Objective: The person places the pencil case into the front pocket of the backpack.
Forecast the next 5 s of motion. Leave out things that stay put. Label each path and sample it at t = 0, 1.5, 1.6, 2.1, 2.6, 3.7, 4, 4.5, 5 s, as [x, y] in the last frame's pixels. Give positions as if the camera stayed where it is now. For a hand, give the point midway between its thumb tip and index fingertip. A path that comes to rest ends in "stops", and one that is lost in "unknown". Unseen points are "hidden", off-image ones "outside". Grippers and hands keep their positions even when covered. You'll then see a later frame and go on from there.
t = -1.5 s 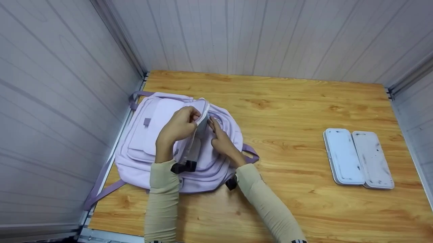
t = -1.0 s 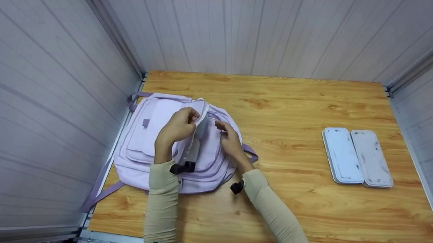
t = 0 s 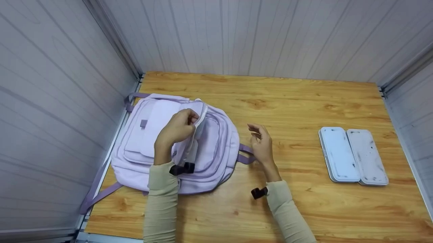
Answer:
light blue pencil case: [339, 154] [339, 154] [339, 154] [339, 154] [339, 154] [338, 151] [341, 149] [341, 144] [330, 139]
right hand: [249, 129] [326, 146] [331, 148] [345, 160] [348, 167] [344, 166] [347, 165] [347, 162] [338, 157]

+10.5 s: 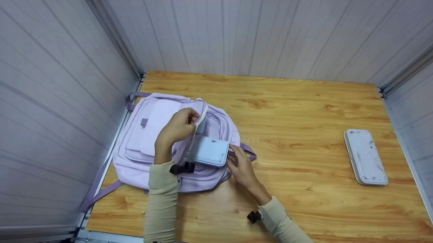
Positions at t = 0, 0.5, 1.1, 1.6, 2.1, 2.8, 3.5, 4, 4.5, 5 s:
light blue pencil case: [202, 150] [201, 149] [201, 146] [199, 145] [196, 146] stops
right hand: [226, 151] [217, 149] [211, 145] [205, 143] [200, 144] [199, 143] [198, 142] [199, 142] [213, 139] [234, 134]

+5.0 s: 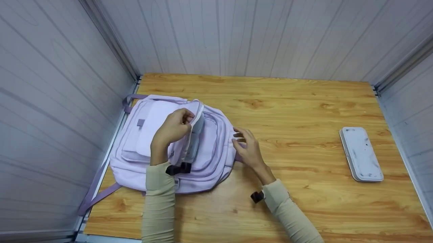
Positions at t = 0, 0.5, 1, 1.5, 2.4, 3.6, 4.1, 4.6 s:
right hand: [231, 133] [250, 135] [266, 136] [287, 136] [333, 141] [367, 162] [368, 165] [367, 168]

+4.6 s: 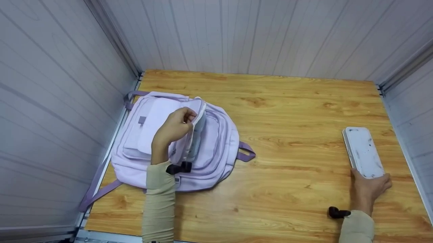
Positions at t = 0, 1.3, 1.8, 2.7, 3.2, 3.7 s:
scuffed off-white pencil case: [363, 153] [357, 141] [345, 134] [318, 128] [294, 128] [275, 131]
right hand: [370, 169] [366, 157] [356, 151] [334, 143] [313, 141] [294, 141]

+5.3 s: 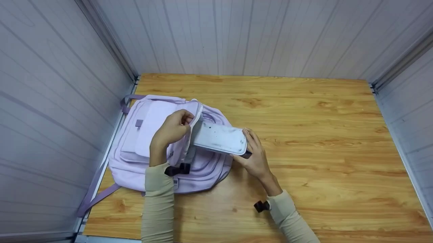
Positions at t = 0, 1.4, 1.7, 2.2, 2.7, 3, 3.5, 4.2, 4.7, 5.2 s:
scuffed off-white pencil case: [219, 138] [211, 135] [209, 135] [206, 135] [207, 136] [208, 136] [208, 135] [206, 134] stops
right hand: [236, 141] [223, 137] [218, 136] [214, 136] [217, 136] [221, 137] [221, 137] [210, 135] [206, 136] [205, 136]

